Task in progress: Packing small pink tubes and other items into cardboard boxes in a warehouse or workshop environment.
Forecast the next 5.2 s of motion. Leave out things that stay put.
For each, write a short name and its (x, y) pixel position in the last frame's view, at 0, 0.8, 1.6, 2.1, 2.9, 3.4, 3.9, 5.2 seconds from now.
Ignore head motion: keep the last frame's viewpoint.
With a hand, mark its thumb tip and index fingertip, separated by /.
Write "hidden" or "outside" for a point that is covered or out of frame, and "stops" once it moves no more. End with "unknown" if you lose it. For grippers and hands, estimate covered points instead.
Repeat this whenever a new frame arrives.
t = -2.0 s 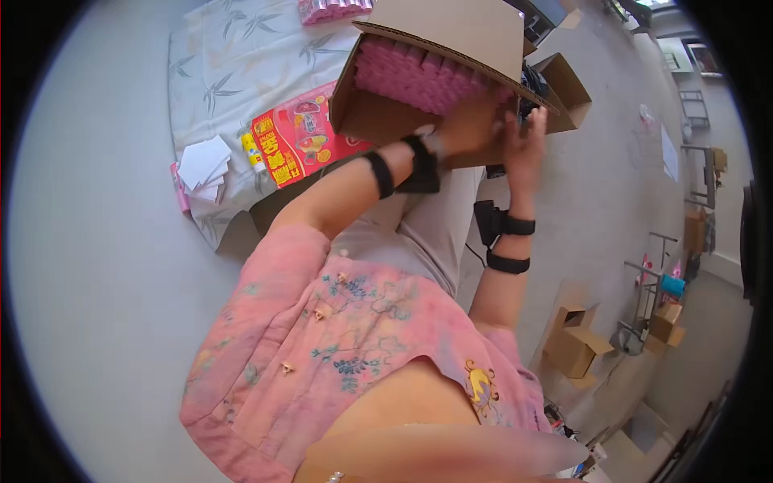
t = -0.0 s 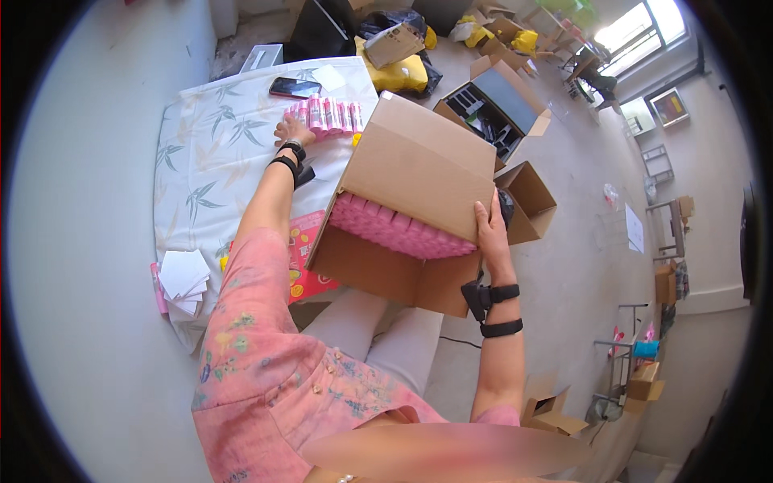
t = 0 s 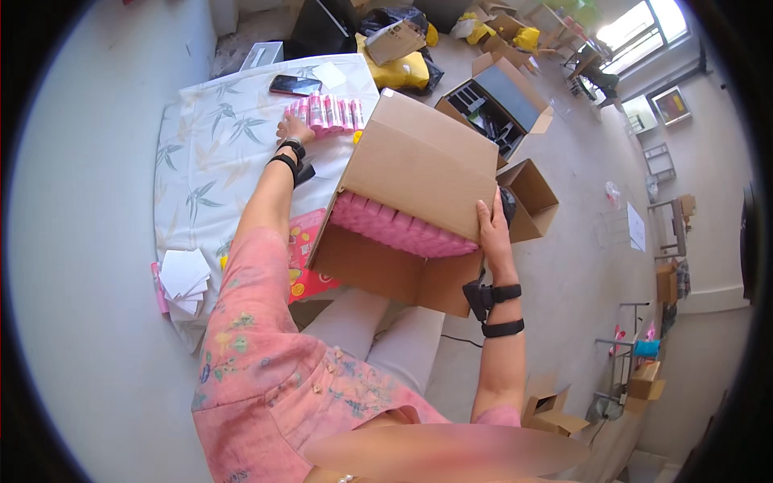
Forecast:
open cardboard box of pink tubes: (411, 203) hidden (408, 234) stops
bunch of pink tubes: (294, 112) (293, 116) (266, 199) (402, 300) (414, 308) (413, 308) (409, 308) (405, 311)
pink tube: hidden hidden hidden hidden hidden (401, 303) (411, 269) (439, 245)
left hand: (315, 133)/(293, 118) (295, 131)/(277, 119) (265, 233)/(263, 201) (394, 332)/(388, 285) (384, 324)/(384, 300) (384, 318)/(381, 300) (379, 282)/(385, 279) (424, 264)/(423, 258)

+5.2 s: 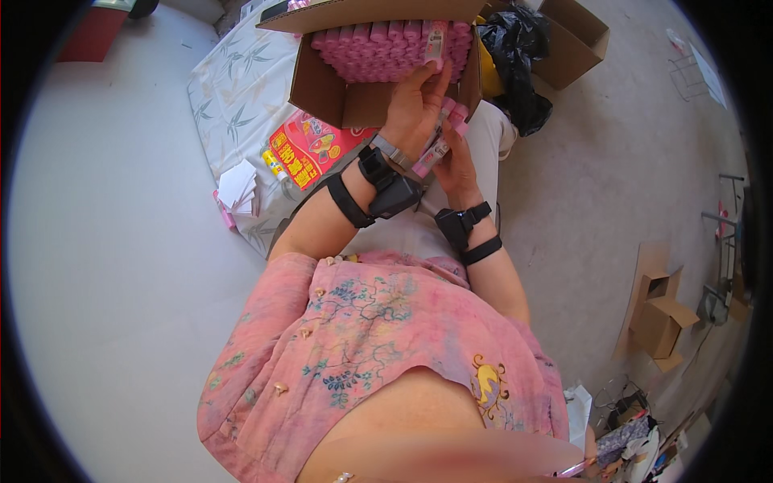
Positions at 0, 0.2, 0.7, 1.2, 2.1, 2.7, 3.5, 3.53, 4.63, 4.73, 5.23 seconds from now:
bunch of pink tubes: (442, 135) (441, 135) (440, 137) (443, 134) (441, 134) (444, 114) (442, 102) (450, 103) (449, 114) stops
pink tube: hidden hidden hidden hidden hidden hidden (428, 101) (426, 96) (429, 35) (429, 32) (435, 30)
left hand: (429, 68)/(427, 64) (433, 66)/(434, 62) (445, 63)/(427, 45) (444, 44)/(440, 28) (454, 34)/(452, 25) (420, 93)/(421, 82) (402, 125)/(403, 117) (399, 121)/(400, 114) (435, 45)/(420, 36) (437, 41)/(423, 33) (436, 40)/(431, 22)
right hand: (449, 124)/(438, 112) (448, 121)/(441, 112) (446, 126)/(439, 119) (448, 123)/(440, 116) (447, 121)/(441, 112) (456, 102)/(446, 98) (462, 83)/(437, 80) (469, 83)/(439, 78) (468, 101)/(449, 91) (461, 100)/(445, 93) (459, 103)/(445, 97)

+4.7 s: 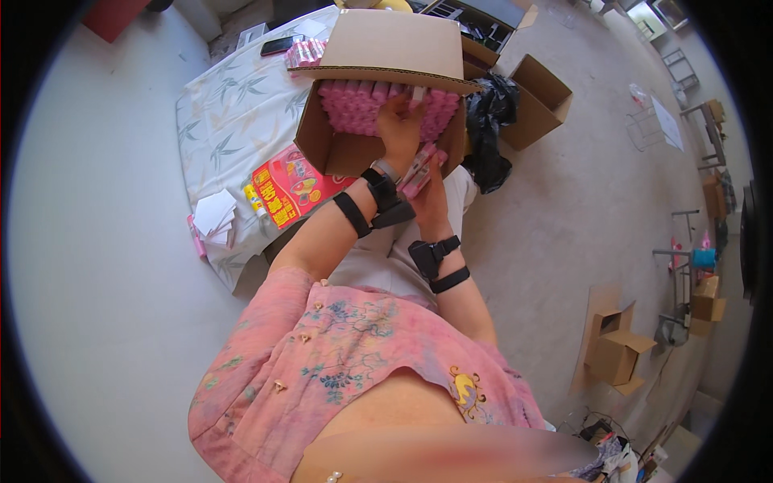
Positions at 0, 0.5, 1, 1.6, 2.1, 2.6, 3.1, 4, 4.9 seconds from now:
bunch of pink tubes: (422, 170) (418, 172) (420, 172) (417, 160) (425, 152) (428, 150) (427, 146) (442, 141) (462, 92)
pink tube: hidden hidden hidden hidden (405, 145) (398, 148) (397, 149) (388, 141) (384, 104)
left hand: (422, 106)/(411, 97) (422, 105)/(419, 88) (426, 99)/(425, 89) (393, 161)/(387, 141) (388, 172)/(384, 157) (379, 173)/(371, 157) (382, 177)/(376, 152) (366, 159)/(372, 151) (379, 116)/(378, 104)
right hand: (436, 159)/(421, 152) (433, 162)/(419, 156) (433, 165)/(418, 158) (416, 156)/(413, 145) (423, 140)/(414, 130) (424, 141)/(416, 128) (423, 138)/(417, 122) (428, 133)/(435, 119) (452, 82)/(460, 66)

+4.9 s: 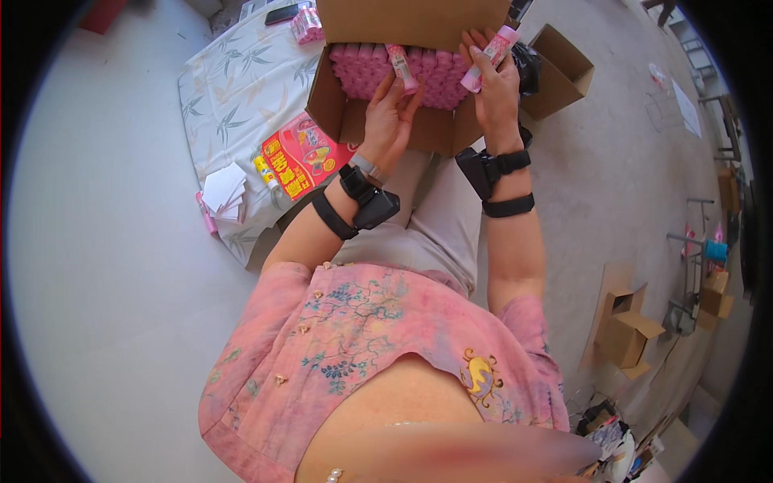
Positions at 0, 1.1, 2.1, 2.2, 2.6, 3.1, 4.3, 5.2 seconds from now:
bunch of pink tubes: (488, 59) (494, 65) (487, 81) (482, 88) (454, 103) (425, 108) (377, 64) hidden
pink tube: (402, 69) (430, 62) hidden hidden hidden hidden hidden hidden
left hand: (398, 82)/(396, 69) (431, 74)/(424, 53) (422, 73)/(422, 59) (418, 82)/(418, 68) (418, 114)/(423, 111) (408, 131)/(399, 109) (368, 84)/(378, 79) (407, 65)/(402, 48)
right hand: (477, 48)/(485, 32) (481, 54)/(489, 37) (473, 71)/(482, 54) (474, 78)/(477, 62) (467, 86)/(445, 78) (435, 93)/(420, 88) (427, 84)/(416, 80) (441, 88)/(431, 81)

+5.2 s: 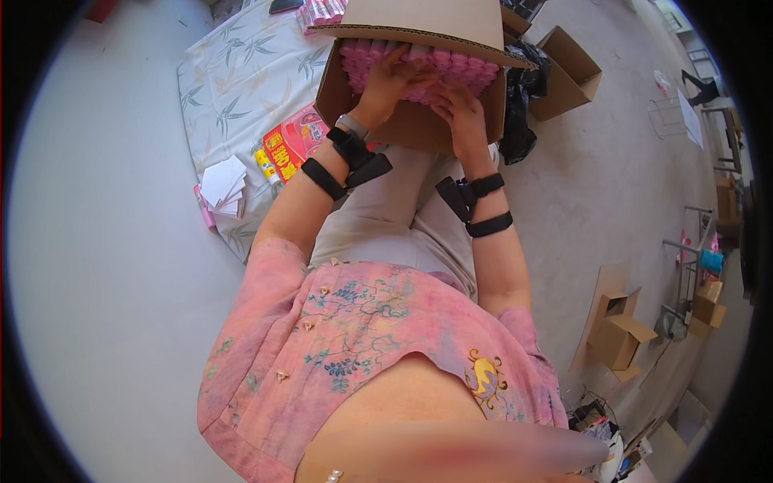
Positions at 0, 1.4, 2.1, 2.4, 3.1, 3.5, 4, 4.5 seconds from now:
open cardboard box of pink tubes: (415, 63) (415, 63) (415, 63) (415, 63) (394, 53) (410, 45) (413, 45) (424, 56)
left hand: (419, 64)/(413, 45) (423, 55)/(429, 50) (435, 54)/(438, 50) (435, 49)/(433, 46) (430, 63)/(429, 57) (310, 45)/(320, 47) (352, 10)/(301, 1) (334, 19)/(288, 10)
right hand: (452, 89)/(442, 81) (428, 76)/(427, 52) (460, 88)/(466, 61) (459, 89)/(459, 54) (440, 86)/(434, 57) (457, 101)/(455, 83) (442, 131)/(440, 114) (450, 152)/(450, 136)

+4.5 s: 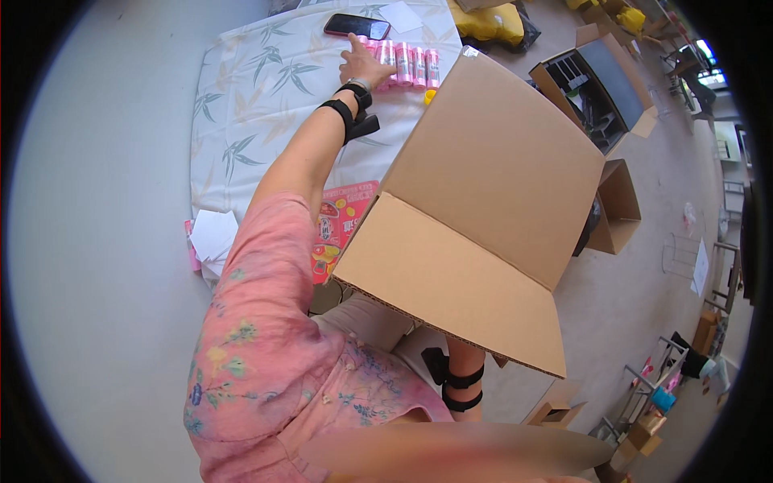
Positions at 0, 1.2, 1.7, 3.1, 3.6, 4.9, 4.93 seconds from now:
open cardboard box of pink tubes: (477, 203) (473, 205) (462, 212) (453, 292) stops
bunch of pink tubes: (377, 60) (350, 124) (342, 134) (441, 337) (461, 328) (452, 325) (455, 326)
pink tube: hidden hidden hidden hidden (430, 312) (449, 218) (455, 219)
left hand: (394, 73)/(346, 37) (331, 149)/(346, 98) (334, 157)/(325, 102) (411, 341)/(414, 281) (397, 317)/(408, 297) (446, 232)/(454, 208) (449, 233)/(457, 206)
right hand: (452, 315)/(460, 300) (461, 293)/(470, 277) (479, 271)/(479, 265) (456, 323)/(449, 294) (477, 326)/(469, 288) (471, 323)/(468, 289) (471, 323)/(468, 290)

